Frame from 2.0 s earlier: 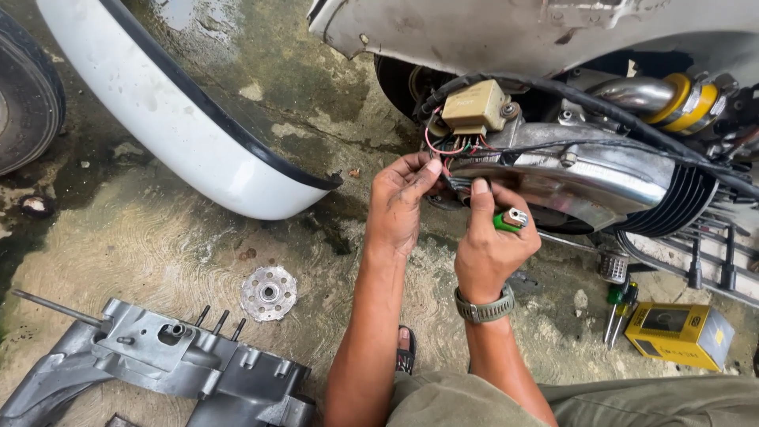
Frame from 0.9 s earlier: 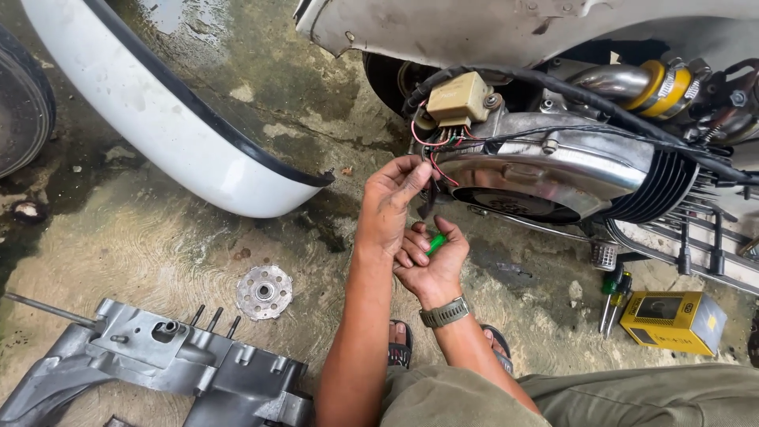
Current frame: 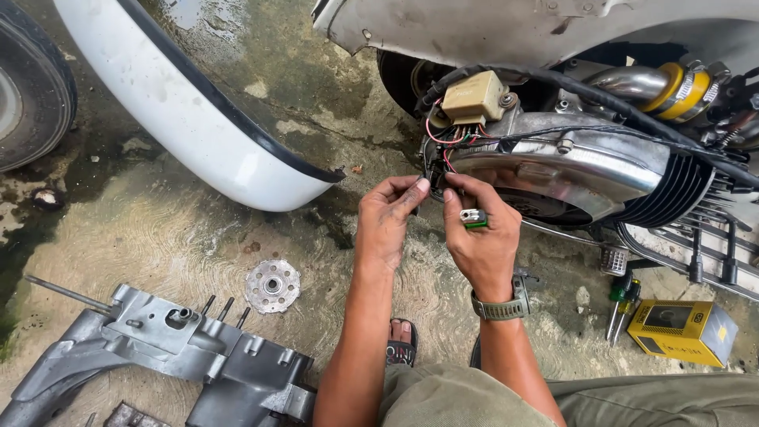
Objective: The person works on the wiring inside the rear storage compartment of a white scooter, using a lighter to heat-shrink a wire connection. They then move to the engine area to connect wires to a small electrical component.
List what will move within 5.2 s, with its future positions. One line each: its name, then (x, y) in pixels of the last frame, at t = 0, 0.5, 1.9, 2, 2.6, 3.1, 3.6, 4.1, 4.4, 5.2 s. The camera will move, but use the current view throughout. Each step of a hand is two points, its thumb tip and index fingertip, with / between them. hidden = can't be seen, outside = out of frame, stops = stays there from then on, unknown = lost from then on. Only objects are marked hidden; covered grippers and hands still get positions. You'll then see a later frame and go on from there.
green lighter: (474, 218) (463, 200) (463, 187) (462, 190) (457, 197) (466, 226) (472, 224) (511, 213) (468, 226) (489, 212)
strip of black electrical tape: (435, 180) (427, 185) (419, 199) (420, 193) (414, 205) (422, 196) (431, 212) (476, 223) (444, 206) (446, 202)
left hand: (423, 188)/(422, 182) (424, 196)/(411, 197) (403, 184)/(398, 182) (416, 167)/(408, 176) (423, 162)/(428, 178) (425, 162)/(429, 172) (442, 174)/(442, 172) (445, 177)/(446, 176) (438, 172)/(437, 180) (440, 176)/(430, 179)
right hand: (447, 193)/(453, 175) (438, 181)/(438, 172) (430, 174)/(423, 180) (432, 175)/(428, 185) (432, 189)/(422, 194) (439, 199)/(447, 192) (439, 203)/(434, 204) (484, 198)/(475, 206) (460, 198)/(437, 211) (457, 202)/(452, 200)

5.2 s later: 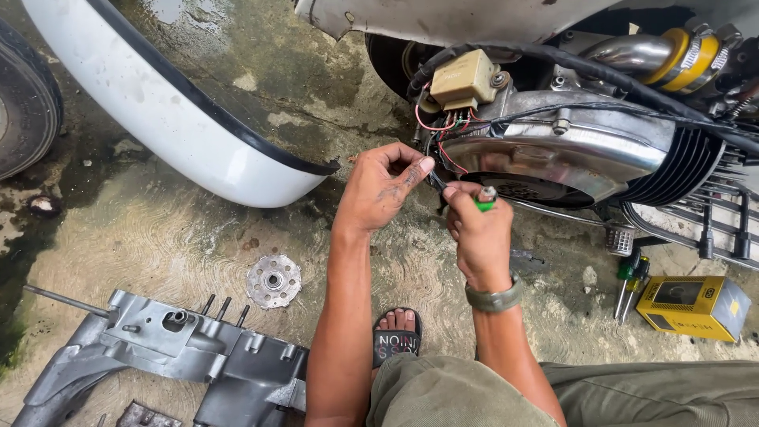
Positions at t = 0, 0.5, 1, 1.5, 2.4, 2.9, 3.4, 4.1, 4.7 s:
green lighter: (485, 199) (439, 198) (430, 220) (443, 228) (495, 207) (451, 221) (487, 213) (531, 235) (670, 253)
strip of black electrical tape: (440, 191) (409, 212) (420, 181) (423, 192) (465, 188) (432, 202) (448, 203) (470, 199) (670, 185)
left hand: (432, 165)/(423, 168) (433, 167)/(431, 172) (426, 161)/(424, 163) (429, 161)/(426, 164) (433, 171)/(439, 167) (415, 151)/(425, 156) (425, 213)/(421, 209) (438, 201)/(443, 207) (497, 197)/(513, 193)
right hand: (451, 190)/(447, 188) (416, 205)/(410, 210) (421, 202)/(404, 212) (433, 196)/(433, 185) (469, 183)/(463, 185) (442, 198)/(446, 215) (454, 205)/(460, 211) (505, 196)/(496, 194) (689, 198)/(708, 197)

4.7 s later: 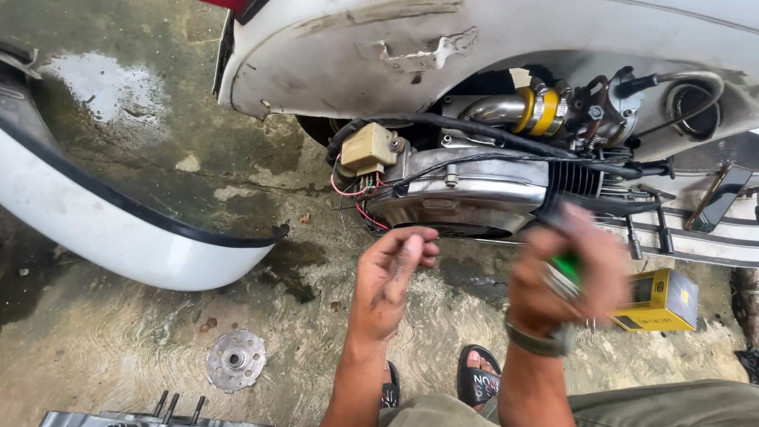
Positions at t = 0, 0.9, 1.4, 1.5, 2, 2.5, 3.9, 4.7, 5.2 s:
green lighter: (562, 273) (506, 287) (442, 191) (420, 186) (400, 175) (399, 174) (401, 163) (400, 164) (394, 164)
strip of black electrical tape: (548, 213) (515, 188) hidden hidden hidden hidden hidden hidden hidden
bundle of thin coloured wires: (361, 205) (361, 205) (358, 204) (357, 202) (358, 199) (358, 200) (365, 187) (373, 185) (373, 182)
left hand: (416, 244)/(432, 237) (318, 231)/(321, 218) (336, 208)/(336, 189) (334, 204)/(334, 188) (334, 199)/(325, 188) (342, 196)/(335, 190) (358, 189)/(348, 168) (365, 186)/(354, 177) (367, 186)/(359, 181)
right hand: (564, 223)/(577, 220) (507, 236)/(501, 217) (399, 185)/(388, 167) (393, 194)/(385, 171) (404, 186)/(386, 170) (409, 181)/(388, 166) (385, 189)/(386, 164) (388, 185)/(385, 164) (384, 182)/(382, 159)

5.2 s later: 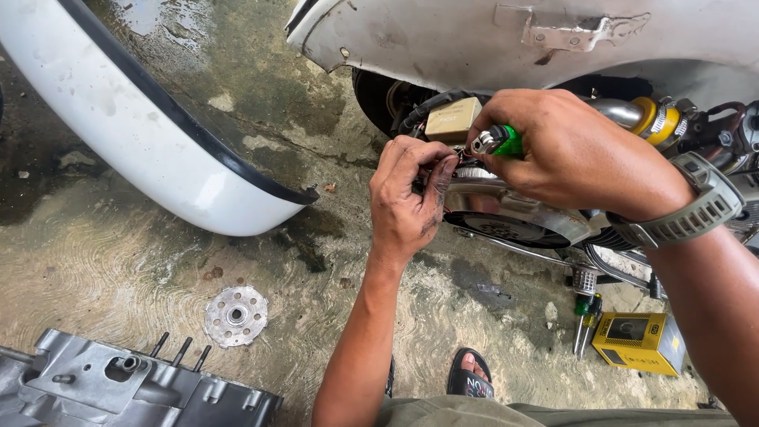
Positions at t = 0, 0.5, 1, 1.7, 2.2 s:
left hand: (456, 159)/(449, 151) (442, 166)/(438, 150) (442, 162)/(436, 152) (444, 163)/(442, 151) (442, 162)/(431, 151)
right hand: (482, 158)/(482, 134) (482, 159)/(479, 139) (479, 161)/(479, 145) (478, 161)/(479, 147) (475, 174)/(478, 156)

